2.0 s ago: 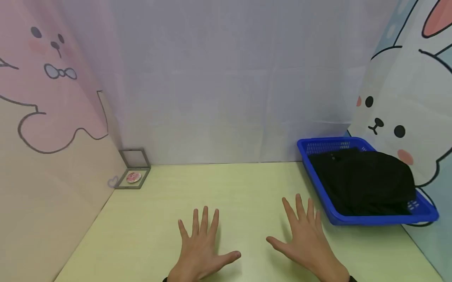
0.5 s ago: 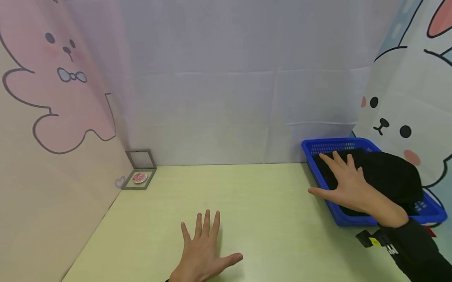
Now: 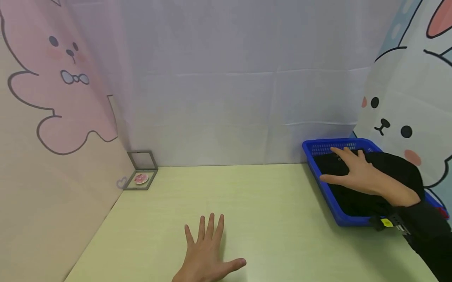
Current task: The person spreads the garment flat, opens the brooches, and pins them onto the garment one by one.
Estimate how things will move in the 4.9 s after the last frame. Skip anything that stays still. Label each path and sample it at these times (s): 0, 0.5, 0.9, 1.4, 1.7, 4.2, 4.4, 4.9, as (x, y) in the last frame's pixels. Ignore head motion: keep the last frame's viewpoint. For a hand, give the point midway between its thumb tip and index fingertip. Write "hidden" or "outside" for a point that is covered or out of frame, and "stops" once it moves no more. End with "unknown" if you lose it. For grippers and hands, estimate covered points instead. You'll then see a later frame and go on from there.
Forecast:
black button-up shirt: (374, 188) (374, 188) (374, 188) (374, 188) (359, 184) hidden (355, 178) (357, 156)
right hand: (327, 162) (353, 151) (356, 151) (351, 161) (347, 169) unknown

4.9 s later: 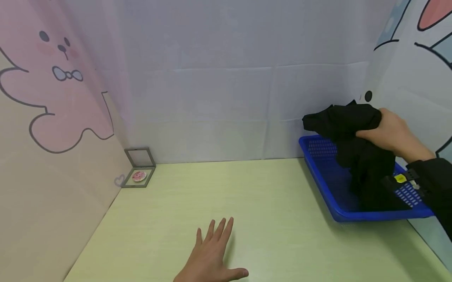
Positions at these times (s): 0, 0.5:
black button-up shirt: (357, 145) (343, 118)
right hand: (367, 123) (353, 100)

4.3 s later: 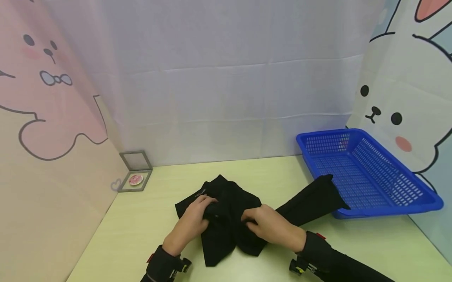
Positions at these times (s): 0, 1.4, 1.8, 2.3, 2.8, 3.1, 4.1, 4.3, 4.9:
left hand: (209, 209) (198, 211) (208, 207) (205, 220) (212, 238) (215, 233) (159, 206) (170, 212) (216, 231)
right hand: (243, 223) (269, 224) (236, 219) (255, 223) (255, 222) (250, 241) (284, 202) (281, 209) (248, 255)

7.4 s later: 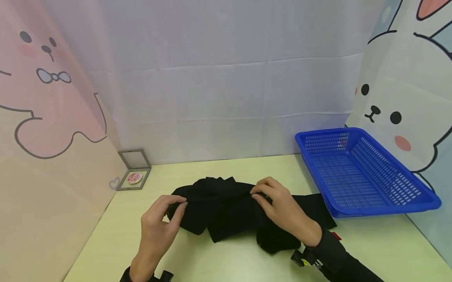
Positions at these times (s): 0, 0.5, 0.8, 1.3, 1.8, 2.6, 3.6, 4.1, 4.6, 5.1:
black button-up shirt: (233, 210) (237, 215) (238, 215) (239, 212) (241, 211) (240, 210) (240, 208) (239, 198) stops
left hand: (184, 203) (199, 213) (209, 221) (212, 235) (197, 214) (225, 244) (211, 243) (209, 231) (221, 238) (202, 226)
right hand: (251, 197) (257, 207) (258, 216) (251, 237) (258, 212) (258, 228) (254, 233) (246, 219) (242, 223) (253, 212)

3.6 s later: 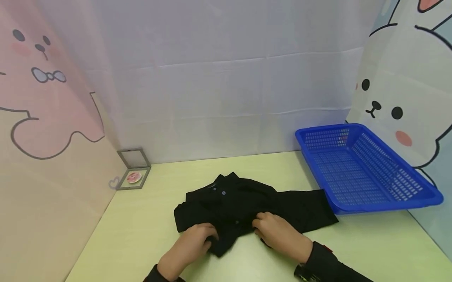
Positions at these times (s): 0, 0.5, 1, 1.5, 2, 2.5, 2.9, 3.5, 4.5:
black button-up shirt: (240, 207) (239, 196) (238, 198) (237, 196) (237, 198) (237, 199) (236, 211) (235, 210) (239, 214)
left hand: (211, 242) (209, 230) (221, 237) (202, 225) (175, 207) (158, 191) (189, 210) (228, 244) (211, 226)
right hand: (255, 231) (246, 217) (243, 222) (254, 210) (274, 194) (285, 182) (274, 195) (246, 239) (267, 264)

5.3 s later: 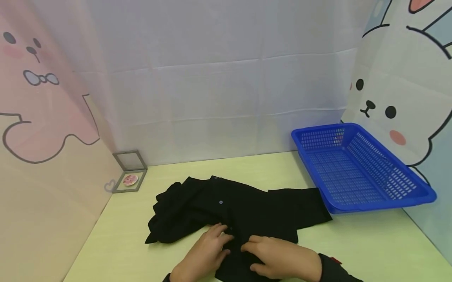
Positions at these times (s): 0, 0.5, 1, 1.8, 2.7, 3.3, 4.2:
black button-up shirt: (237, 215) (236, 213) (236, 214) (234, 210) (234, 210) (233, 212) (229, 221)
left hand: (231, 244) (233, 234) (221, 242) (205, 211) (209, 213) (204, 216) (198, 266)
right hand: (247, 263) (229, 268) (240, 261) (250, 211) (245, 222) (253, 213) (242, 246)

